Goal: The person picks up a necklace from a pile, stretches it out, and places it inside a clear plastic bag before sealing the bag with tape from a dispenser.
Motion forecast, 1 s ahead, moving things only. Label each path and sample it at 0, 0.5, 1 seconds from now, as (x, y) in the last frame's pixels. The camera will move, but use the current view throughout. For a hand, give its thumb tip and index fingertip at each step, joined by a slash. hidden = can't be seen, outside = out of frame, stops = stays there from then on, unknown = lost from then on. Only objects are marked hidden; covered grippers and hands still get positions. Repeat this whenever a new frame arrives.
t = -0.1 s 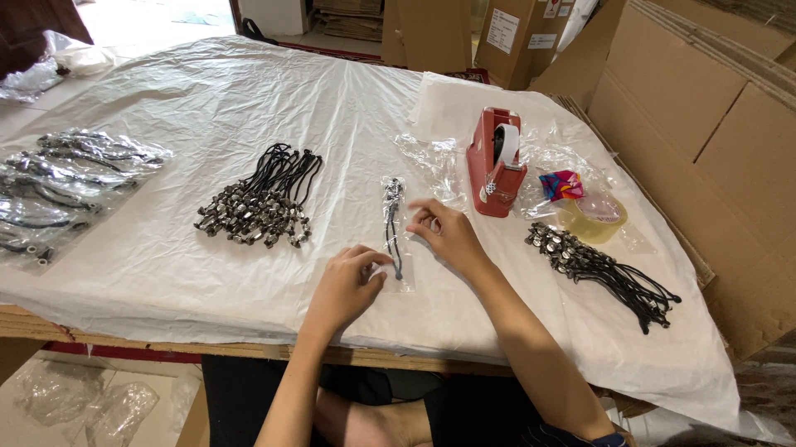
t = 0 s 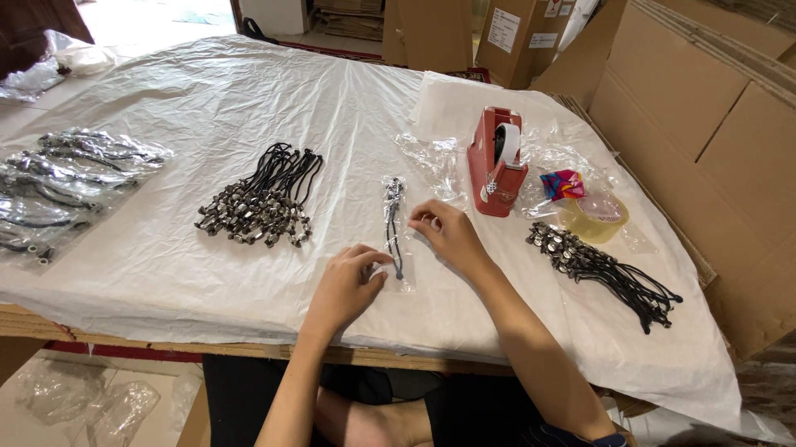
right hand: (408, 225)/(409, 215) (399, 267)/(395, 219) (401, 275)/(394, 218)

